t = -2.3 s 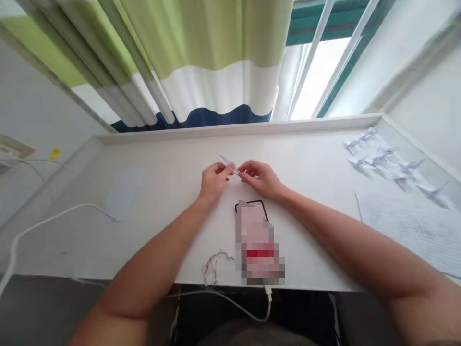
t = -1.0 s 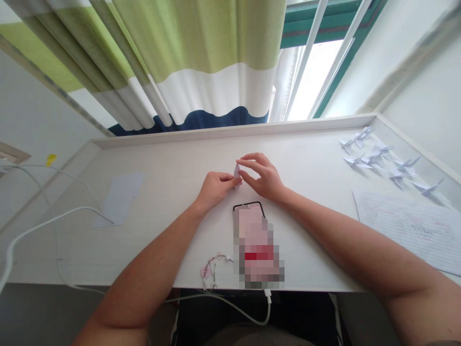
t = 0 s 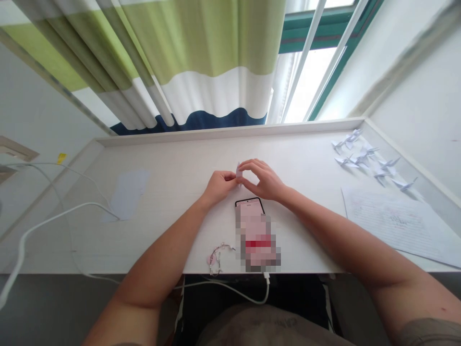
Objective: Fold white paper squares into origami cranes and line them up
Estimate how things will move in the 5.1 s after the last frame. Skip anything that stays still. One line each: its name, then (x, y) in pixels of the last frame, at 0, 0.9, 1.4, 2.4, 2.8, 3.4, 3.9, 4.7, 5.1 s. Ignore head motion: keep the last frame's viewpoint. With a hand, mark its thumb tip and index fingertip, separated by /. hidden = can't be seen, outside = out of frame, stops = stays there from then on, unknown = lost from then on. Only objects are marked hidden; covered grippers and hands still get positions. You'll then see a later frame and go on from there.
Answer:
partly folded white paper crane: (239, 175) (242, 179) (244, 176) (248, 176) (247, 175) (251, 175) (254, 174) (249, 177) (251, 181)
left hand: (248, 177)/(242, 183) (251, 185)/(246, 189) (252, 183)/(249, 189) (253, 184)/(253, 186) (254, 185)/(252, 187) (254, 185)/(248, 181) (253, 181)/(254, 175) (254, 179)/(248, 176) (254, 177)/(249, 178)
right hand: (242, 179)/(237, 174) (244, 183)/(240, 176) (248, 180)/(243, 181) (253, 179)/(247, 181) (246, 181)/(247, 178) (249, 178)/(250, 180) stops

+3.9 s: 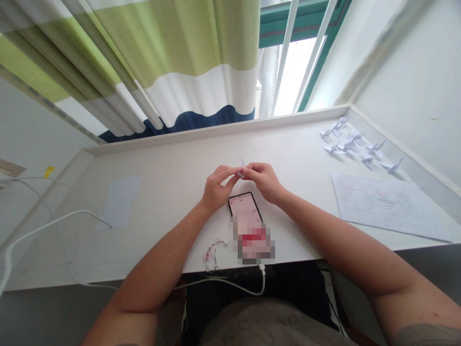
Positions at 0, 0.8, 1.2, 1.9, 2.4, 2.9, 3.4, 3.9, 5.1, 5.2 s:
partly folded white paper crane: (242, 169) (238, 173) (240, 177) (240, 175) (236, 172) (237, 169) (237, 171) (236, 176) (236, 171) (235, 171)
left hand: (242, 176)/(242, 171) (242, 174)/(237, 172) (242, 173)/(238, 174) (242, 173)/(237, 174) (237, 170)/(235, 171) (239, 172)/(237, 174) (239, 171)/(231, 170) (238, 171)/(229, 165) (236, 170)/(232, 169) (236, 171)/(233, 168)
right hand: (236, 169)/(243, 177) (237, 172)/(238, 177) (237, 173)/(242, 178) (238, 170)/(240, 173) (237, 171)/(237, 174) (237, 171)/(238, 171) (234, 171)/(239, 170) (235, 172)/(237, 168) (234, 175)/(239, 177) (234, 175)/(237, 177)

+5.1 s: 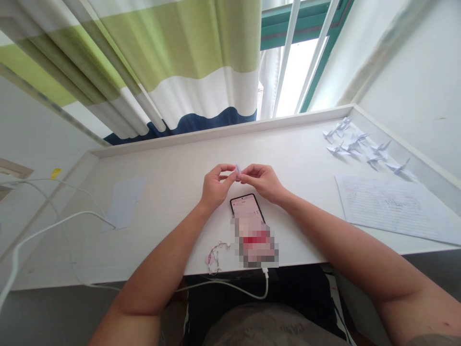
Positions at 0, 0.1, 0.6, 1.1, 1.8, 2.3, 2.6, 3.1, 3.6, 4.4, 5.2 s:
left hand: (238, 172)/(234, 170) (239, 173)/(235, 169) (241, 174)/(237, 173) (243, 184)/(240, 182) (243, 174)/(235, 177) (245, 180)/(239, 174) (246, 182)/(238, 172) (245, 175)/(236, 180) (244, 173)/(239, 176) (242, 172)/(238, 177) (243, 173)/(234, 167)
right hand: (236, 177)/(241, 178) (236, 177)/(239, 179) (239, 172)/(241, 173) (242, 169)/(241, 176) (237, 176)/(238, 175) (237, 175)/(241, 174) (238, 174)/(244, 172) (241, 171)/(246, 170) (239, 173)/(241, 172) stops

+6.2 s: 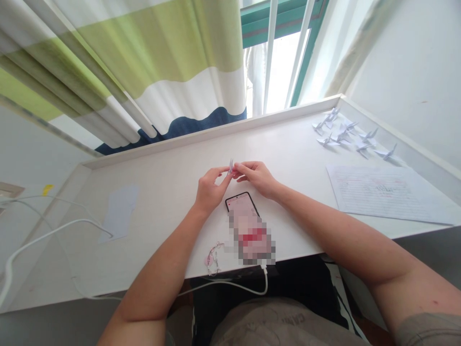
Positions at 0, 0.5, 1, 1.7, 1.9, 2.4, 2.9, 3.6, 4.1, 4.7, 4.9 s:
left hand: (233, 175)/(231, 171) (231, 169)/(229, 172) (229, 166)/(228, 172) (227, 165)/(227, 172) (227, 167)/(228, 172) (232, 169)/(232, 174) (228, 168)/(229, 172) (233, 174)/(232, 176) (231, 174)/(232, 174) (232, 175)/(232, 172) (234, 177)/(231, 174)
right hand: (232, 164)/(232, 174) (233, 171)/(228, 159) (233, 168)/(231, 161) (230, 169)/(226, 170) (228, 168)/(228, 161) (227, 169)/(231, 173) (227, 168)/(228, 171) (231, 173)/(232, 173) (230, 171)/(231, 169) (231, 171)/(227, 170) (232, 172)/(226, 171)

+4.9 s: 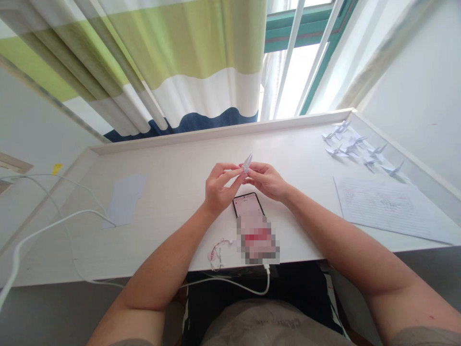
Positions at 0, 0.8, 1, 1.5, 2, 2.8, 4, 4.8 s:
left hand: (248, 176)/(244, 173) (243, 170)/(240, 171) (245, 170)/(241, 170) (246, 171)/(244, 174) (246, 170)/(242, 174) (246, 171)/(242, 174) (242, 168)/(234, 169) (244, 169)/(238, 171)
right hand: (246, 171)/(238, 169) (242, 172)/(243, 170) (242, 170)/(243, 170) (241, 172)/(243, 174) (241, 173)/(242, 173) (241, 171)/(243, 176) (240, 170)/(243, 171) (242, 168)/(247, 175)

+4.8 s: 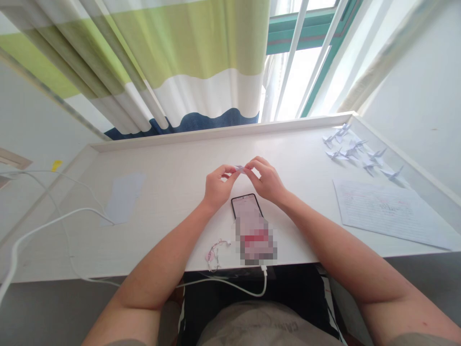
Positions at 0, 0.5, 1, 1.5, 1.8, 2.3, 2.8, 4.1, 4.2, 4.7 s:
left hand: (243, 170)/(238, 172) (244, 169)/(240, 169) (250, 176)/(240, 181) (247, 172)/(245, 176) (248, 173)/(243, 177) (249, 174)/(240, 174) (251, 182)/(240, 176) (243, 171)/(240, 173) stops

